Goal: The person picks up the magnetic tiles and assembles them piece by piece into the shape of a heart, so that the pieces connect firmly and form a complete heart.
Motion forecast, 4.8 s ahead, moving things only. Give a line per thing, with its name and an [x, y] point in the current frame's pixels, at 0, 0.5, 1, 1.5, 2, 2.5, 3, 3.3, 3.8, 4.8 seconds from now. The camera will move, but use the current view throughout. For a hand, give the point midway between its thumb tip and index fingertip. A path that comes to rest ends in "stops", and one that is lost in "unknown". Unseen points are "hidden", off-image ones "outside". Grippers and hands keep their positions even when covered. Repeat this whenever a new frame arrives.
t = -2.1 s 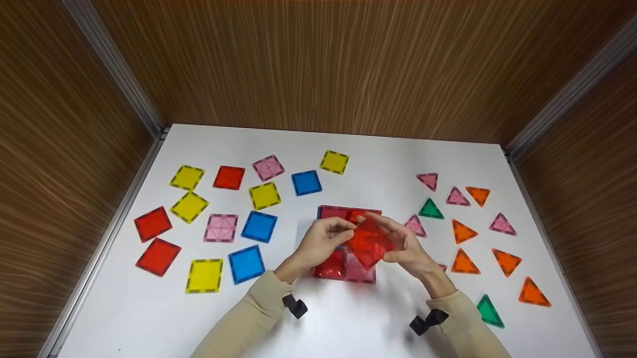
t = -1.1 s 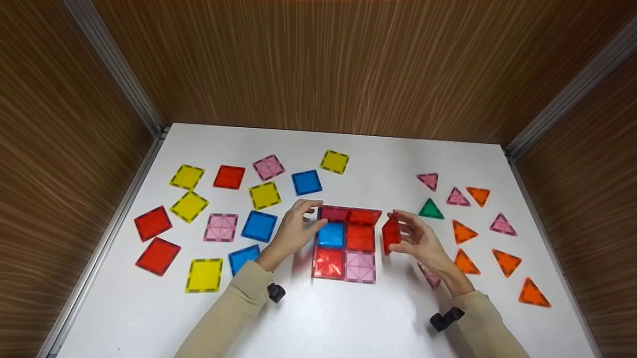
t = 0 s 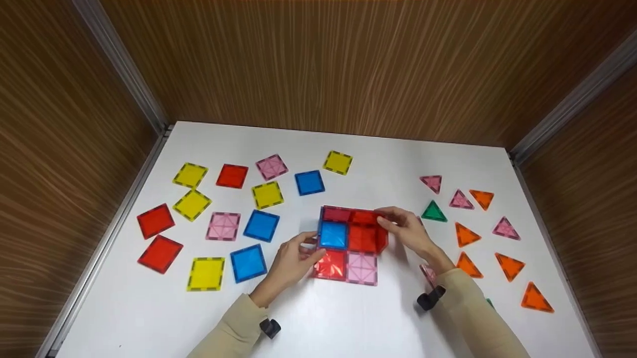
red square tile: [382, 235] [375, 256] [365, 273] [361, 276] stops
blue square tile: [248, 264] [248, 264] [248, 264] [248, 264] [252, 260] [252, 260] [286, 244] [297, 234] [311, 225] [312, 226]
left hand: [327, 239] [324, 219] [336, 205] [318, 208] [274, 253] [268, 259] [298, 234] [312, 222] [319, 213] [279, 223]
right hand: [381, 214] [391, 234] [385, 254] [384, 243] [384, 238] stops

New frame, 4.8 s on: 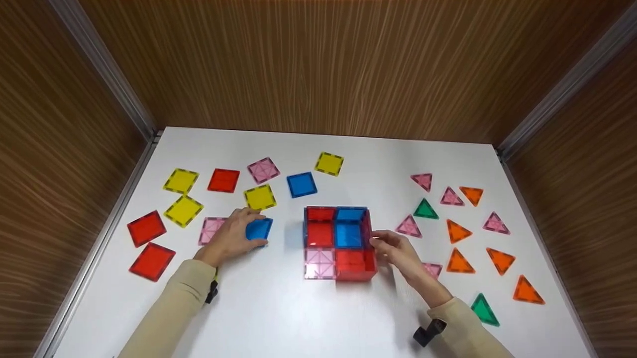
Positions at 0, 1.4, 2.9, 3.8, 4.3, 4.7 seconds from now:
red square tile: [355, 276] [355, 276] [355, 276] [349, 276] [326, 274] [321, 274]
blue square tile: [305, 228] [305, 228] [305, 228] [310, 219] [332, 209] [337, 208]
blue square tile: [257, 230] [287, 251] [303, 259] [304, 252] [310, 227] [313, 222]
left hand: [272, 226] [295, 240] [311, 243] [310, 247] [310, 225] [306, 225]
right hand: [376, 235] [376, 235] [376, 236] [378, 208] [389, 235] [383, 227]

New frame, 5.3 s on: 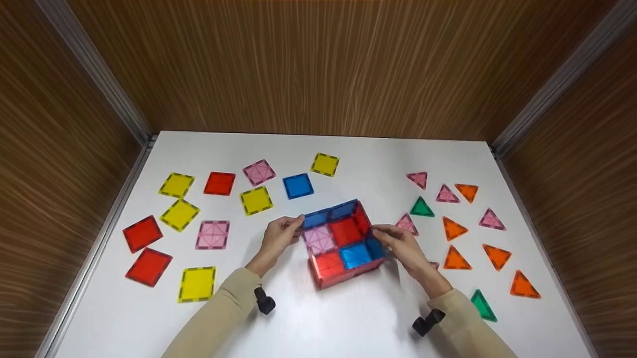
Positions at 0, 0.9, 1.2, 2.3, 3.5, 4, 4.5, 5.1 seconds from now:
multicolored magnetic tile box: [342, 244] [341, 245] [340, 245] [341, 245] [340, 244] [341, 245] [341, 245] [328, 245]
red square tile: [314, 272] [306, 265] [306, 265] [306, 265] [306, 265] [306, 265] [307, 266] [293, 265]
blue square tile: [342, 211] [354, 215] [354, 215] [354, 215] [354, 215] [354, 215] [355, 215] [344, 216]
yellow square tile: [197, 284] [197, 284] [197, 284] [213, 275] [298, 226] [305, 229] [308, 227] [296, 226]
left hand: [308, 218] [284, 227] [255, 257] [233, 271] [307, 206] [315, 214] [316, 224] [304, 223]
right hand: [378, 228] [379, 239] [379, 239] [378, 239] [378, 238] [379, 239] [377, 229] [365, 231]

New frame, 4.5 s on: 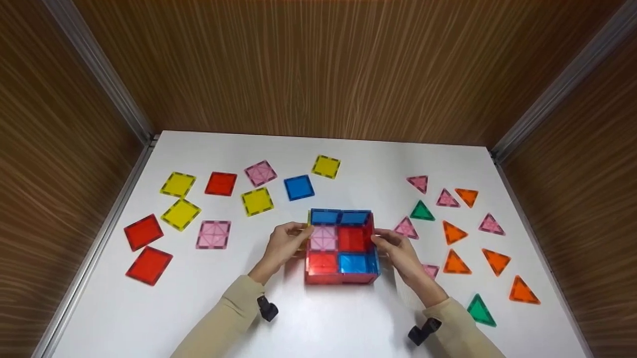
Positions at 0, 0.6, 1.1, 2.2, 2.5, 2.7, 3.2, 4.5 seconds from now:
multicolored magnetic tile box: [341, 247] [328, 247] stops
red square tile: [307, 267] [293, 266] stops
pink square tile: [213, 235] [213, 235] [213, 235] [228, 234] [259, 221] [284, 213] [314, 224] [313, 223]
left hand: [317, 226] [305, 225] [257, 226] [244, 234] [276, 223] [299, 217] [329, 227] [181, 253]
right hand: [378, 232] [365, 233] stops

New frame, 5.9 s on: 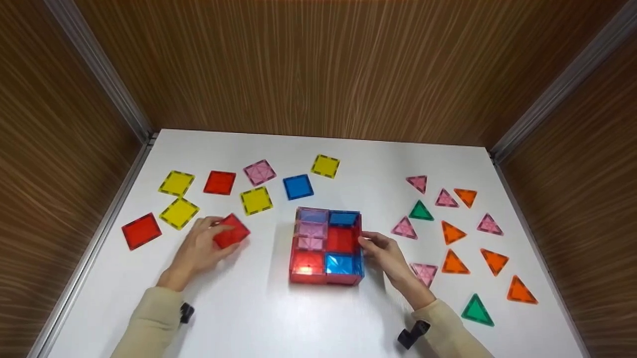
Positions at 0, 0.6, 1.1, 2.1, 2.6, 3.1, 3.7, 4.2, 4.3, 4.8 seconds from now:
red square tile: [230, 232] [300, 213] [337, 221] [344, 226] stops
left hand: [243, 234] [312, 218] [347, 226] [352, 231] [312, 220] [221, 218] [169, 222] [162, 224] [158, 228] [159, 234]

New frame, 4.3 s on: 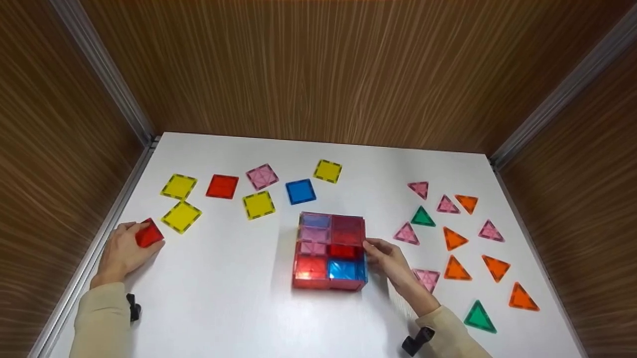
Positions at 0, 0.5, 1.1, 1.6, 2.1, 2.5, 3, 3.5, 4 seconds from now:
red square tile: [147, 234] [149, 238] [185, 227] [236, 226] [290, 244] [313, 260] stops
left hand: [160, 231] [161, 237] [195, 226] [248, 228] [302, 246] [325, 261] [323, 258] [288, 223] [268, 211]

